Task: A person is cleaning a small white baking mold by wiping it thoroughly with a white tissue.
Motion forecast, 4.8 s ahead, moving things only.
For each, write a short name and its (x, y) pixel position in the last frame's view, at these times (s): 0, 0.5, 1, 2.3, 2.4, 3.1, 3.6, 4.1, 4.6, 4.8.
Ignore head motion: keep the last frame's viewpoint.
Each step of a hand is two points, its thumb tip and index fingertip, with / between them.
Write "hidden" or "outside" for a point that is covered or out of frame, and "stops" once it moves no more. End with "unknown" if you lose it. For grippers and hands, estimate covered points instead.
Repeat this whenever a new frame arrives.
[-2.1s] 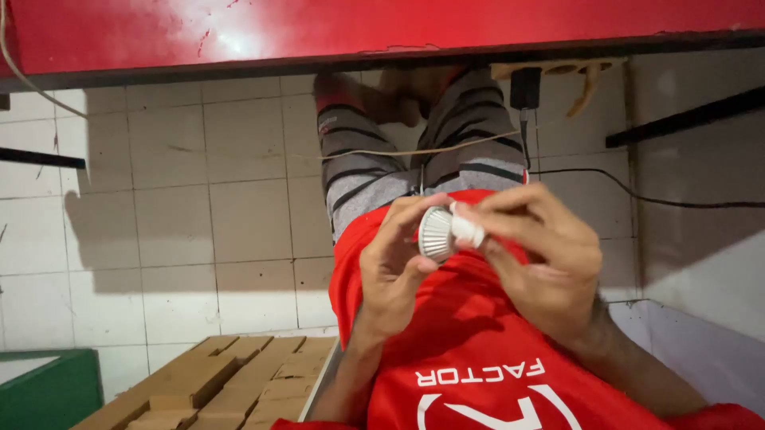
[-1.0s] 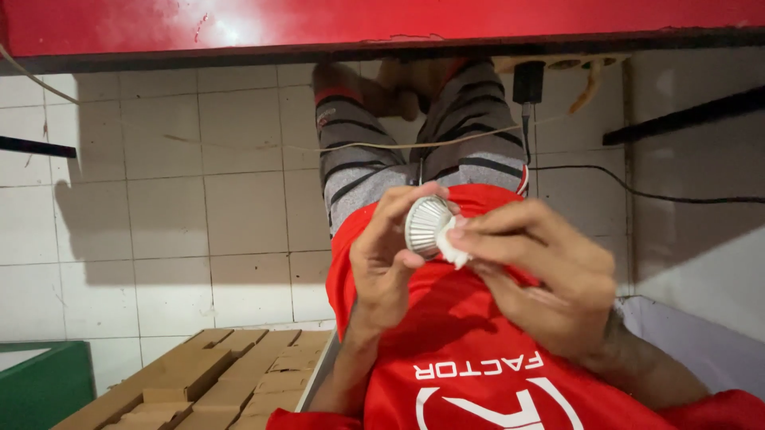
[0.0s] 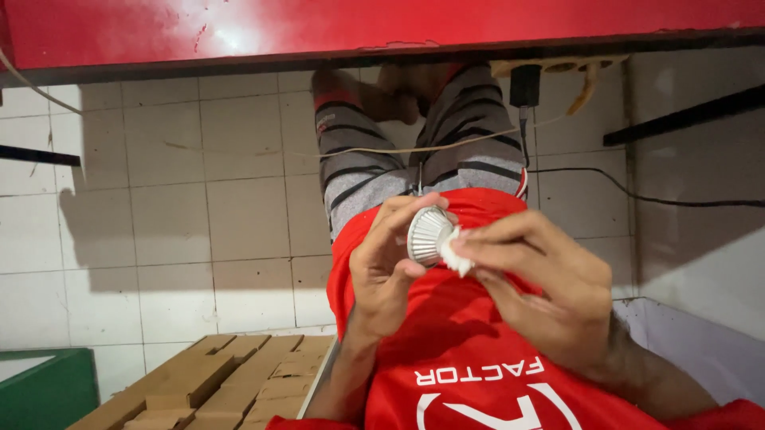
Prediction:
small white fluted baking mold: (428, 235) (423, 235) (425, 237) (409, 244) (414, 246) (420, 237) (430, 241) (427, 239) (429, 240) (419, 238)
crumpled white tissue: (455, 252) (448, 248) (454, 249) (473, 329) (453, 324) (447, 268) (465, 232) (455, 265) (454, 244) (445, 268)
left hand: (418, 267)/(433, 199) (414, 267)/(430, 200) (411, 271)/(431, 202) (377, 274)/(424, 202) (386, 279)/(429, 205) (409, 279)/(417, 196) (419, 284)/(434, 200) (418, 283)/(427, 201) (424, 282)/(428, 205) (410, 285)/(418, 199)
right hand: (467, 258)/(459, 242) (452, 255)/(450, 242) (458, 258)/(458, 243) (500, 345)/(476, 327) (473, 337)/(456, 318) (462, 274)/(453, 262) (472, 231)/(469, 223) (465, 267)/(459, 259) (461, 253)/(463, 239) (458, 275)/(450, 259)

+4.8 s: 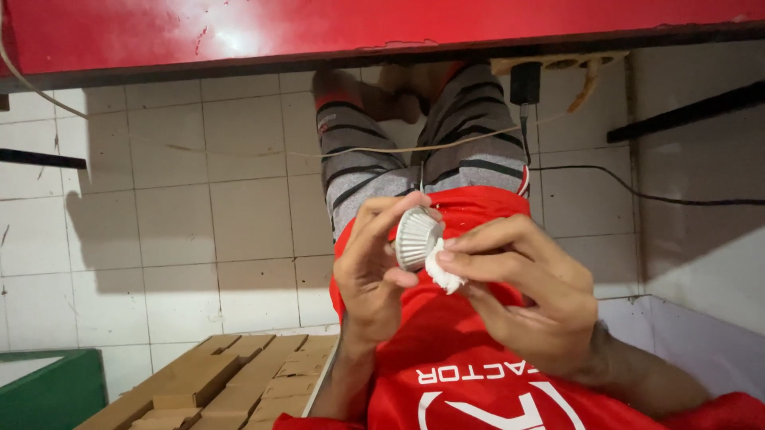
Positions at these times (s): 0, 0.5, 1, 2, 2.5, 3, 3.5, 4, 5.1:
small white fluted baking mold: (417, 238) (420, 244) (422, 242) (423, 241) (426, 242) (430, 242) (432, 231) (434, 241) (402, 270)
crumpled white tissue: (443, 268) (455, 242) (452, 248) (455, 246) (457, 246) (444, 237) (442, 244) (447, 248) (426, 255)
left hand: (408, 284)/(417, 199) (412, 289)/(422, 205) (414, 286)/(428, 203) (418, 284)/(424, 202) (419, 286)/(428, 203) (438, 273)/(423, 203) (438, 264)/(428, 196) (434, 268)/(439, 204) (377, 244)/(414, 268)
right hand: (457, 274)/(448, 258) (462, 249)/(462, 236) (465, 256)/(456, 242) (462, 252)/(461, 239) (468, 248)/(456, 240) (459, 235)/(440, 222) (462, 251)/(433, 237) (467, 262)/(443, 247) (455, 271)/(422, 252)

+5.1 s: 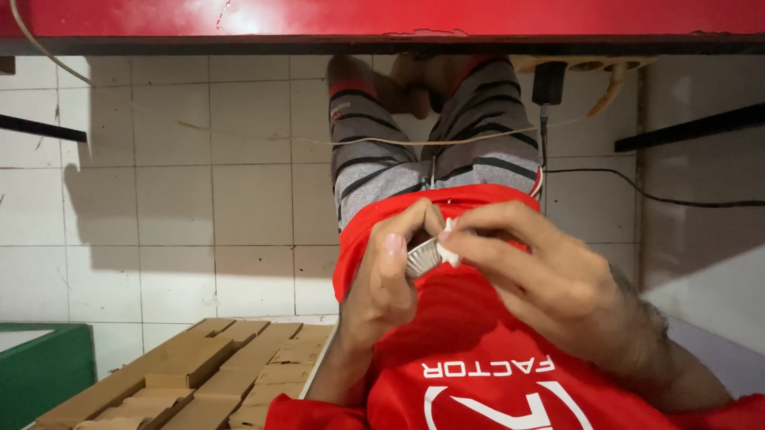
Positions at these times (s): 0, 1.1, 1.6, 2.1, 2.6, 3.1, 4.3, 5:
small white fluted baking mold: (423, 257) (426, 256) (424, 257) (424, 255) (429, 252) (432, 251) (436, 239) (440, 246)
crumpled white tissue: (448, 244) (447, 245) (446, 270) (441, 250) (447, 252) (447, 256) (455, 230) (465, 245)
left hand: (402, 228)/(433, 257) (407, 228)/(437, 249) (399, 229)/(430, 253) (403, 226)/(433, 250) (407, 224)/(434, 250) (410, 222)/(432, 254) (430, 229)/(467, 219) (425, 228)/(456, 238)
right hand: (476, 262)/(444, 240) (478, 270)/(446, 245) (479, 287)/(444, 275) (471, 271)/(440, 254) (480, 270)/(446, 250) (479, 276)/(445, 256) (468, 241)/(453, 225) (487, 262)/(464, 246)

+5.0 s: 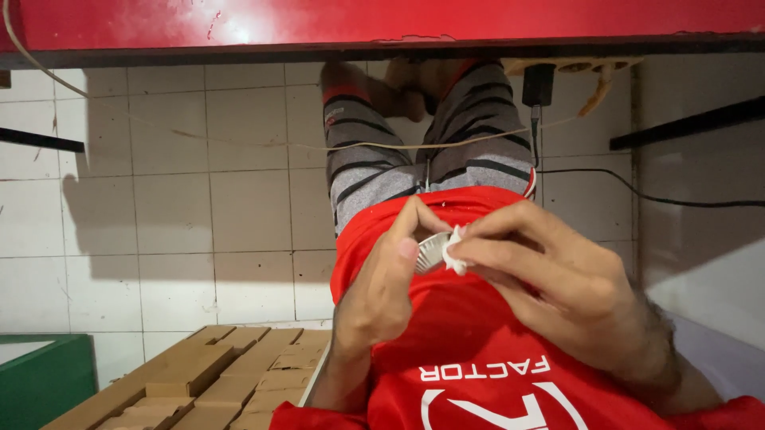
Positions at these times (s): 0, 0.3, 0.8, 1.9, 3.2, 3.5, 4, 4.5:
crumpled white tissue: (454, 251) (449, 259) (453, 242) (453, 247) (451, 240) (447, 237) (452, 247) (447, 251)
right hand: (476, 267)/(453, 251) (473, 274)/(445, 262) (469, 253)/(452, 238) (482, 263)/(446, 252) (454, 254)/(449, 242) (455, 257)/(448, 243) (449, 269)/(443, 250) (450, 273)/(449, 256)

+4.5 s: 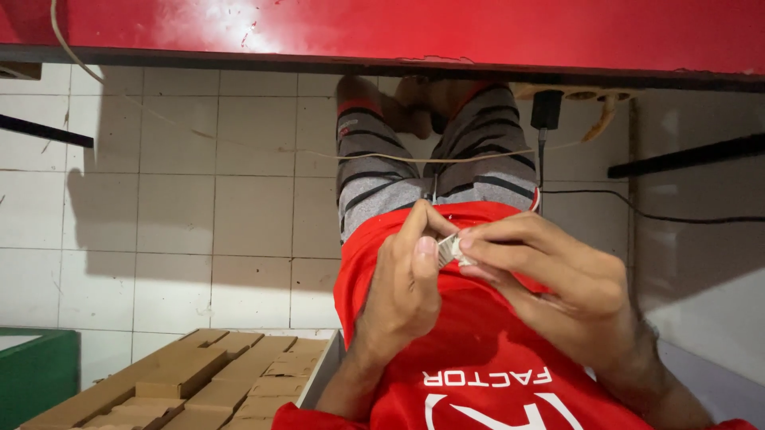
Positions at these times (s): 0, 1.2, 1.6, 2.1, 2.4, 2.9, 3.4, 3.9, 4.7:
small white fluted baking mold: (446, 251) (454, 243) (465, 241) (463, 230) (465, 227) (472, 241) (459, 248) stops
crumpled white tissue: (464, 251) (473, 240) (492, 237) (509, 220) (511, 217) (519, 229) (495, 238) (489, 251) (481, 235)
left hand: (431, 237)/(451, 245) (436, 226)/(458, 236) (444, 234)/(462, 211) outside/(441, 317) outside/(438, 429) (376, 250)/(417, 250) (430, 246)/(479, 231) (427, 250)/(477, 231) (421, 247)/(473, 232)
right hand: (465, 272)/(465, 255) (467, 258)/(466, 240) (491, 264)/(484, 237) (503, 242)/(510, 211) (504, 239)/(511, 207) (513, 252)/(519, 220) (489, 264)/(493, 228) (480, 263)/(484, 251) (473, 259)/(492, 237)

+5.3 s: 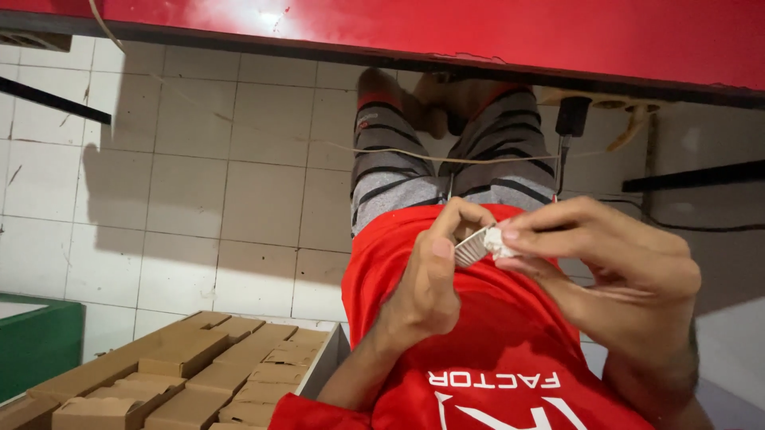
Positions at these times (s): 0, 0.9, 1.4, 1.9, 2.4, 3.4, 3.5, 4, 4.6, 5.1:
small white fluted baking mold: (471, 248) (480, 240) (478, 240) (476, 235) (479, 235) (476, 233) (477, 218) (505, 132) (485, 100) (458, 55)
crumpled white tissue: (498, 241) (508, 232) (500, 243) (503, 245) (524, 231) (499, 234) (501, 235) (533, 154) (518, 97) (479, 54)
left hand: (445, 238)/(492, 235) (455, 230)/(498, 231) (454, 228)/(496, 229) (451, 223)/(494, 225) (456, 223)/(493, 228) (455, 217)/(492, 224) (453, 207)/(489, 216) (488, 132)/(514, 116) (470, 75)/(483, 108) (444, 17)/(454, 68)
right hand: (494, 262)/(509, 243) (496, 253)/(511, 229) (497, 268)/(502, 249) (504, 272)/(510, 254) (514, 253)/(528, 229) (499, 257)/(502, 238) (503, 261)/(506, 239) (518, 170)/(536, 156) (514, 115)/(522, 90) (489, 75)/(482, 48)

